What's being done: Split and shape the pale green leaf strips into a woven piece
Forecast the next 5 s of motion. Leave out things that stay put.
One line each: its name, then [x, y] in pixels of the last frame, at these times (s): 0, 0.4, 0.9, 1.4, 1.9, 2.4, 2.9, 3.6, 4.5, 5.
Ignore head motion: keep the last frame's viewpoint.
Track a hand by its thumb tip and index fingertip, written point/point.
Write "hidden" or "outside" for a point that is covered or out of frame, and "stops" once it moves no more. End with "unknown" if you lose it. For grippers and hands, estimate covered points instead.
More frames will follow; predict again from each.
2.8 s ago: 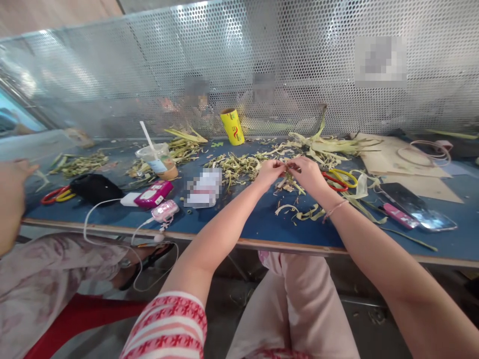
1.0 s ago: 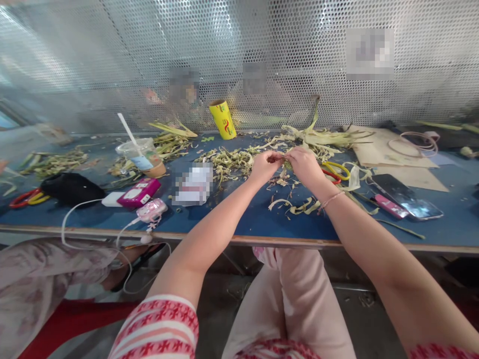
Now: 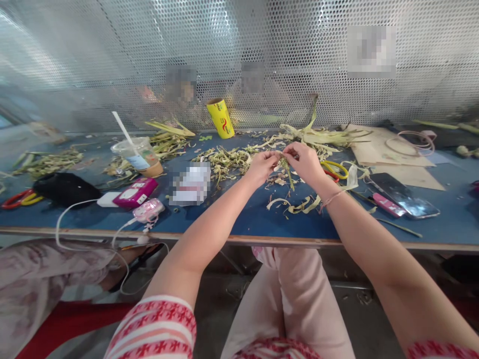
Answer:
left hand: [282, 156]/[280, 159] [283, 155]/[280, 158] [283, 157]/[282, 157] [280, 155]/[280, 165] [277, 154]/[279, 160] [279, 154]/[278, 159] [274, 151]/[274, 156] [280, 154]/[279, 157] stops

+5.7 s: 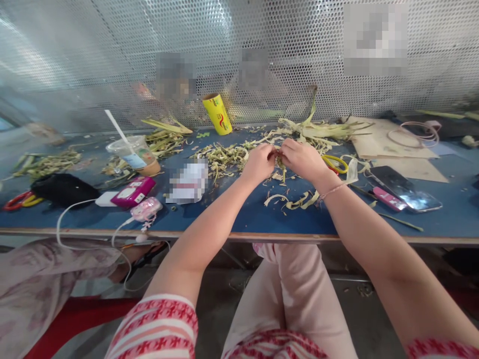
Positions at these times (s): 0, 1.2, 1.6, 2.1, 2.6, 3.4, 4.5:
left hand: [272, 154]/[276, 158] [274, 152]/[277, 153] [274, 150]/[277, 152] [275, 148]/[276, 153] [271, 149]/[273, 150] [279, 147]/[276, 151] [277, 142]/[274, 148]
right hand: [283, 155]/[282, 156] [276, 148]/[280, 154] [276, 144]/[280, 151] [275, 146]/[279, 151] [276, 149]/[277, 151] [281, 152]/[279, 152] [282, 145]/[279, 147]

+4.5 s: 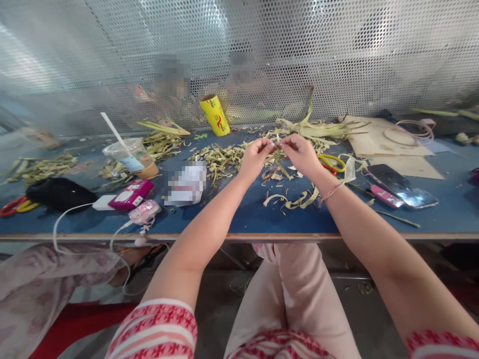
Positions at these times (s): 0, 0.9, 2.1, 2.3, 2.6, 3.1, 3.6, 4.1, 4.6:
pale green woven leaf strip piece: [276, 148] [273, 157] [271, 162] [271, 160] [272, 161] [270, 161] [274, 161] [276, 158] [276, 162]
left hand: [275, 142]/[271, 148] [271, 154]/[273, 156] [265, 161]/[269, 162] [265, 157]/[269, 160] [265, 155]/[267, 157] [263, 153]/[262, 158] [270, 155]/[271, 158] [276, 155]/[276, 159] [282, 154]/[276, 160]
right hand: [280, 145]/[277, 147] [279, 155]/[275, 157] [280, 166]/[273, 166] [277, 163]/[273, 164] [278, 161]/[275, 165] [280, 164]/[278, 171] [279, 163]/[274, 167] [276, 159]/[277, 165] [279, 159]/[284, 158]

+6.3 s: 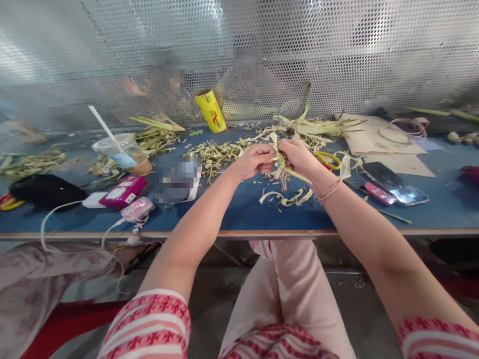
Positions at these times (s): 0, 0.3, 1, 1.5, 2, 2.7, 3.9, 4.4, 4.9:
pale green woven leaf strip piece: [279, 159] [277, 160] [286, 154] [282, 149] [278, 154] [281, 149] [267, 150] [279, 143] [282, 143]
left hand: [280, 158]/[267, 162] [281, 159]/[269, 164] [239, 145]/[238, 137] [281, 148]/[279, 156] [280, 153]/[276, 157] [278, 147]/[280, 147] [267, 142]/[265, 145] [278, 143]/[278, 144] [284, 150]/[283, 140]
right hand: [268, 147]/[286, 152] [272, 142]/[286, 154] [279, 138]/[295, 147] [278, 132]/[288, 148] [274, 141]/[284, 154] [283, 128]/[291, 145] [267, 145]/[274, 153] [278, 134]/[281, 142] [283, 134]/[281, 136]

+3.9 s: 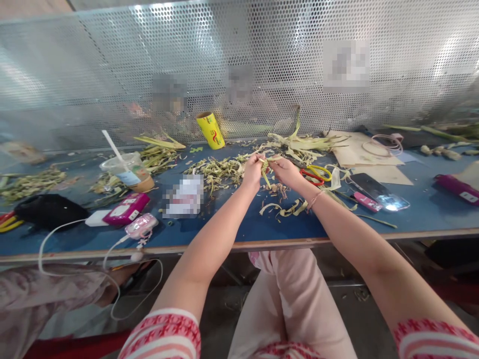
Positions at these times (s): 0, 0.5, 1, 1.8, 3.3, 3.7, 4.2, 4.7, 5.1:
pale green woven leaf strip piece: [265, 165] [275, 158] [278, 158] [275, 163] [276, 162] [271, 162] [273, 162] [273, 166] [274, 168]
left hand: [264, 158]/[263, 160] [274, 158]/[275, 159] [280, 165]/[279, 155] [277, 160]/[273, 161] [275, 163]/[271, 165] [268, 158]/[266, 164] [268, 163]/[267, 168] [271, 163]/[270, 168] [275, 161]/[273, 167]
right hand: [265, 161]/[271, 167] [274, 151]/[277, 158] [278, 151]/[276, 152] [271, 159]/[273, 163] [275, 154]/[281, 158] [273, 160]/[277, 168] [277, 162]/[271, 162] [278, 165]/[276, 168] [279, 165]/[281, 166]

